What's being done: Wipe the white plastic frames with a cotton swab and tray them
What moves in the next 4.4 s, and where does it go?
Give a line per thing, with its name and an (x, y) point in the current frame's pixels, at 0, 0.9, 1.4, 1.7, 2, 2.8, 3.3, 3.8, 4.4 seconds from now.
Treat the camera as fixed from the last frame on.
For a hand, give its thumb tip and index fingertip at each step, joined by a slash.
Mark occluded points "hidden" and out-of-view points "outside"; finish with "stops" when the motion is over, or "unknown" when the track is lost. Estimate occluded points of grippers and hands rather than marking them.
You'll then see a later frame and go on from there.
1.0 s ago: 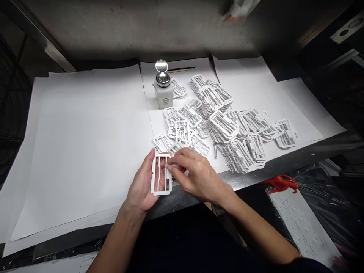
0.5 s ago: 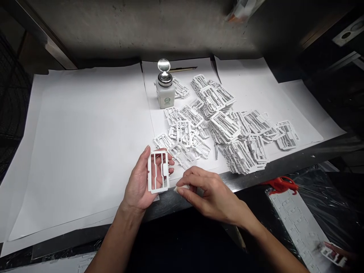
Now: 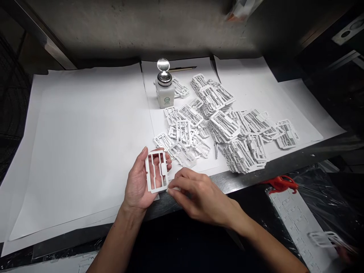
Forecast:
white cotton swab: (171, 190) (166, 173) (173, 184) (196, 171) (191, 173) (168, 174) (162, 179) (168, 170) (166, 159)
white plastic frame: (157, 171) (151, 170) (145, 169) (142, 171) (143, 179) (140, 179) (136, 178) (137, 174) (140, 176)
white plastic frame: (184, 156) (184, 156) (184, 156) (184, 156) (185, 158) (156, 171) (150, 170) stops
left hand: (149, 150)/(163, 150) (140, 149)/(155, 148) (134, 151)/(148, 149) (130, 148)/(151, 149) (154, 165)/(156, 157) (153, 166)/(154, 158) (148, 164)/(150, 157) (148, 160)/(149, 153) (151, 162)/(152, 156)
right hand: (173, 190)/(168, 190) (172, 177)/(166, 173) (175, 184)/(173, 188) (196, 165)/(199, 163) (191, 163)/(195, 167) (170, 175)/(169, 172) (162, 176)/(160, 176) (166, 173)/(165, 169) (162, 160)/(162, 157)

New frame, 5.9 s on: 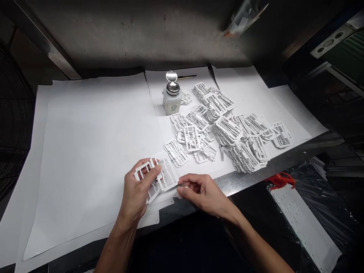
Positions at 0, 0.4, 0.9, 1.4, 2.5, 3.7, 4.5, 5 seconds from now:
white cotton swab: (180, 191) (176, 193) (174, 194) (187, 189) (174, 158) (181, 163) (164, 184) (154, 173)
white plastic frame: (147, 181) (146, 184) (147, 183) (148, 184) (155, 190) (154, 201) (153, 191) (154, 196)
white plastic frame: (164, 172) (161, 172) (161, 173) (174, 170) (154, 183) (157, 194) (155, 184) (160, 190)
left hand: (161, 166)/(158, 161) (149, 160)/(158, 158) (150, 161)/(158, 159) (145, 159)/(157, 160) (148, 164)/(166, 162) (161, 170)/(176, 181) (154, 163)/(165, 168) (153, 165)/(166, 159)
right hand: (179, 188)/(178, 188) (176, 182)/(175, 192) (174, 183)/(173, 193) (185, 177)/(185, 187) (175, 160)/(172, 155) (183, 162)/(182, 165) (169, 193)/(163, 189) (159, 179)/(155, 176)

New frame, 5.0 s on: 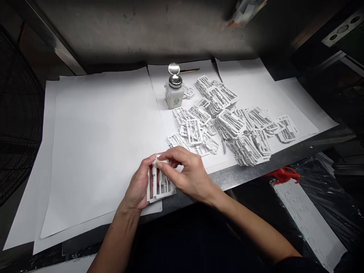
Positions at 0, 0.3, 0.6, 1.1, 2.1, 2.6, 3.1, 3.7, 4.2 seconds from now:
white cotton swab: (158, 162) (163, 193) (195, 168) (189, 173) (171, 185) (187, 162) (179, 152) (168, 189) (176, 183)
white plastic frame: (158, 184) (154, 179) (157, 179) (156, 180) (152, 182) (153, 184) (156, 188) (155, 181) (146, 181)
white plastic frame: (163, 180) (159, 172) (159, 175) (158, 178) hidden hidden hidden hidden hidden
white plastic frame: hidden hidden hidden (195, 150) (161, 167) (161, 170) (163, 174) (160, 170) (165, 164)
left hand: (156, 155)/(168, 151) (151, 155)/(166, 152) (148, 151)/(160, 152) (159, 158)/(163, 156) (150, 157)/(158, 142) (148, 158)/(162, 150) (153, 162)/(168, 158) (159, 156)/(162, 149) (151, 158)/(155, 154)
right hand: (162, 167)/(159, 164) (168, 197)/(163, 198) (194, 159)/(196, 165) (182, 157)/(184, 152) (175, 188)/(170, 178) (190, 164)/(186, 158) (180, 152)/(175, 151) (171, 191)/(174, 191) (176, 177)/(180, 184)

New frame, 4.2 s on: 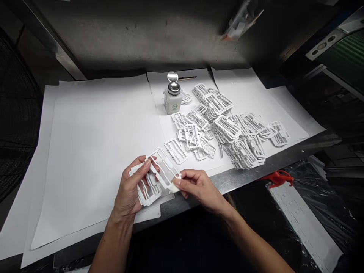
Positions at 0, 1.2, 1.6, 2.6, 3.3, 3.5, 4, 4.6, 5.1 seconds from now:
white cotton swab: (175, 187) (173, 160) (185, 149) (177, 185) (174, 190) (184, 175) (187, 176) (187, 167) (165, 153)
white plastic frame: (145, 185) (152, 189) (148, 189) (146, 184) (152, 179) (150, 168) (154, 159) (143, 178) (148, 180)
white plastic frame: (164, 168) (169, 173) (163, 172) (160, 167) (154, 180) hidden hidden hidden hidden
white plastic frame: (176, 151) (176, 151) (176, 151) (176, 151) (176, 151) (176, 151) (177, 155) (168, 165) (172, 172)
left hand: (150, 162)/(154, 158) (158, 168)/(161, 160) (154, 168)/(156, 160) (151, 166)/(152, 157) (159, 161)/(156, 156) (161, 151)/(157, 143) (171, 146)/(166, 145) (155, 162)/(150, 159) (163, 165)/(158, 160)
right hand: (175, 181)/(179, 188) (174, 164)/(170, 158) (185, 149)/(182, 148) (177, 179)/(175, 181) (174, 177)/(171, 180) (185, 164)/(183, 157) (187, 165)/(182, 163) (187, 168)/(184, 165) (168, 155)/(164, 152)

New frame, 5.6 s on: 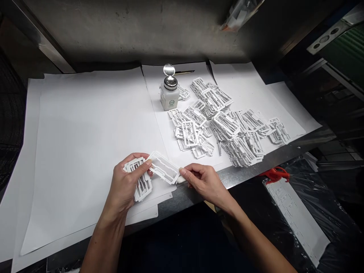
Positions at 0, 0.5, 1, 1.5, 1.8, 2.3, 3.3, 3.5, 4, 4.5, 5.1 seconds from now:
white cotton swab: (181, 179) (177, 187) (167, 184) (174, 195) (166, 197) (178, 196) (185, 178) (168, 183) (186, 169) (184, 166) (162, 179)
white plastic frame: (139, 179) (142, 187) (145, 184) (144, 186) (145, 189) (145, 185) (146, 183) (147, 183) (145, 185) (145, 188) (149, 190)
white plastic frame: (164, 167) (159, 172) (160, 168) (159, 171) (158, 175) (157, 174) (162, 167) (162, 166) (160, 167) (161, 170) (166, 171)
left hand: (152, 162)/(148, 157) (145, 162)/(153, 149) (144, 161)/(150, 148) (144, 162)/(150, 149) (143, 166)/(152, 152) (140, 166)/(153, 153) (154, 165)/(154, 154) (156, 164)/(155, 153) (152, 166)/(151, 153) (153, 168)/(153, 155) (156, 169)/(160, 156)
right hand: (183, 171)/(182, 179) (177, 173)/(175, 184) (174, 190)/(163, 184) (174, 199)/(165, 195) (167, 200)/(159, 198) (170, 195)/(174, 196) (186, 172)/(182, 174) (170, 188)/(168, 177) (187, 172)/(184, 166) (185, 169)/(182, 163) (167, 184)/(158, 177)

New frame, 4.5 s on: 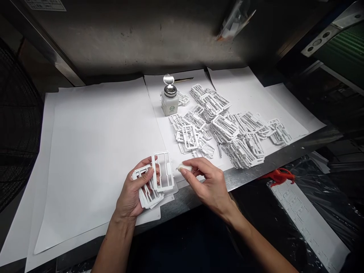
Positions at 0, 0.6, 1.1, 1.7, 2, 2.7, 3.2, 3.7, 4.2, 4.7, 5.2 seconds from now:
white cotton swab: (184, 168) (163, 180) (175, 154) (184, 156) (176, 165) (180, 191) (189, 170) (192, 173) (195, 177) (185, 187) (173, 161)
white plastic frame: (148, 189) (152, 191) (152, 192) (149, 187) (150, 185) (153, 182) (151, 181) (153, 185) (155, 185) (154, 187) (155, 190)
white plastic frame: (163, 171) (167, 173) (170, 177) (165, 170) (166, 168) (167, 170) (154, 182) hidden hidden hidden hidden
white plastic frame: (190, 137) (190, 137) (190, 137) (190, 137) (190, 137) (190, 137) (190, 137) (191, 135) (175, 162) (167, 170) (168, 173)
left hand: (155, 170)/(155, 157) (158, 170)/(162, 159) (166, 181)/(163, 164) (160, 173)/(156, 158) (161, 172)/(157, 157) (145, 157)/(157, 156) (154, 162)/(154, 157) (159, 167)/(157, 163) (159, 163)/(158, 158) (157, 168)/(157, 162) (162, 170)/(158, 163)
right hand: (185, 170)/(183, 165) (168, 185)/(160, 178) (177, 156)/(173, 151) (184, 157)/(183, 154) (177, 167)/(173, 165) (178, 178)/(180, 189) (188, 162)/(186, 166) (196, 144)/(194, 141) (192, 163)/(184, 165) (183, 171)/(175, 174) (174, 164)/(169, 160)

